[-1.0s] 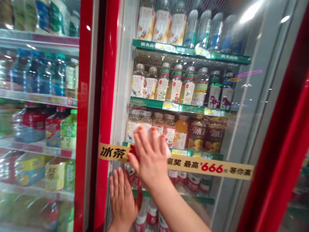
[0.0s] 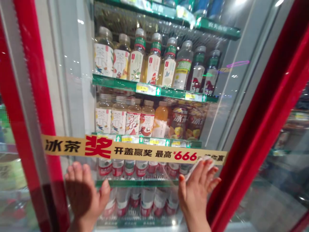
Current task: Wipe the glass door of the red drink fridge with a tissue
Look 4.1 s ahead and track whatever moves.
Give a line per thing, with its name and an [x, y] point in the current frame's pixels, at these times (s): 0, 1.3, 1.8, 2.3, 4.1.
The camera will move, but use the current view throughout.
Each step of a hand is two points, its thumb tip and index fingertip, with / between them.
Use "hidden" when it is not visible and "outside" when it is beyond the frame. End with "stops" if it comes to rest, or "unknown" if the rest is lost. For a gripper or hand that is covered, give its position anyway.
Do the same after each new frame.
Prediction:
white tissue: [199, 171] [184, 186] [174, 179] [189, 154] [181, 176]
right hand: [180, 174]/[200, 162] [164, 194]/[182, 182] [152, 191]/[169, 175] [166, 161]/[191, 151] [163, 187]/[175, 169]

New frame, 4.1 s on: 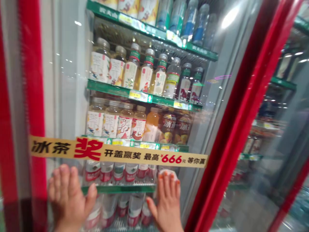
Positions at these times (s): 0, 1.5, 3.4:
white tissue: [168, 179] [80, 163] [185, 194]
left hand: [94, 183]/[72, 171] [91, 190]/[79, 176] unknown
right hand: [150, 190]/[161, 172] [21, 207]/[41, 160] [165, 196]/[185, 189]

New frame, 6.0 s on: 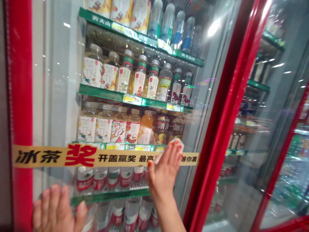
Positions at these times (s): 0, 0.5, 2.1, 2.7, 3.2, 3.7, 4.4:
white tissue: [170, 151] [168, 150] [187, 163] [180, 157] [173, 149] [168, 151] [93, 166]
right hand: [150, 163]/[170, 148] [150, 163]/[169, 145] [176, 170]/[194, 156] [160, 166]/[179, 151] [153, 159]/[172, 144] [147, 162]/[169, 147] [63, 190]/[71, 157]

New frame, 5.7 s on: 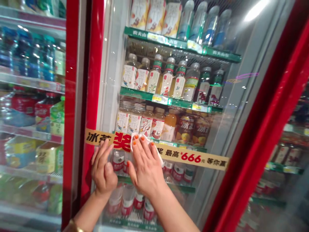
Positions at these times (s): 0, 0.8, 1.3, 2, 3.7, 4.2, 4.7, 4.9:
white tissue: [146, 150] [140, 165] [133, 168] [117, 125] [117, 172] [118, 170] [137, 159] [147, 153]
left hand: [108, 168]/[110, 149] [146, 172]/[147, 152] [146, 175]/[143, 156] [132, 140]/[121, 122] [129, 170]/[123, 156] [129, 168]/[119, 155] unknown
right hand: [128, 163]/[131, 141] [190, 165]/[202, 153] [190, 167]/[202, 154] [190, 167]/[203, 154] [187, 182]/[195, 174] stops

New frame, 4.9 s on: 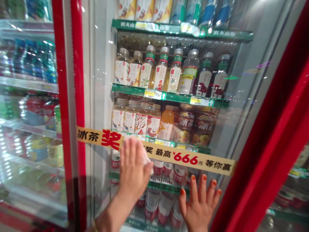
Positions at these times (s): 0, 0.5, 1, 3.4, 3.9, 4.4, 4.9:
white tissue: [137, 151] [128, 139] [109, 144] [161, 157] [181, 173] [197, 175] [215, 169]
left hand: [146, 165]/[137, 148] [137, 147]/[128, 129] [127, 148]/[113, 131] unknown
right hand: [183, 187]/[192, 179] [184, 186]/[193, 179] [184, 186]/[193, 179] [147, 175]/[160, 152] [156, 183]/[168, 165] [169, 180]/[185, 164] [186, 177]/[207, 163]

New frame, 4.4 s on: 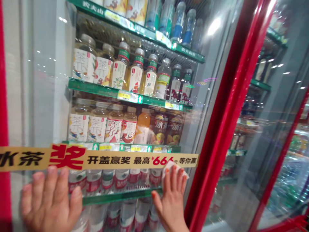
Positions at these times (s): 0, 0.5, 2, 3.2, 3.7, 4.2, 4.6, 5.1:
white tissue: [174, 173] [187, 163] [176, 185] [139, 169] [130, 164] [135, 172] [140, 159] [127, 157]
right hand: [149, 185]/[163, 165] [164, 177]/[181, 160] [147, 196]/[162, 177] [113, 194]/[129, 165] [105, 189]/[115, 161] [107, 201]/[117, 171] [112, 186]/[122, 159] [99, 183]/[107, 155]

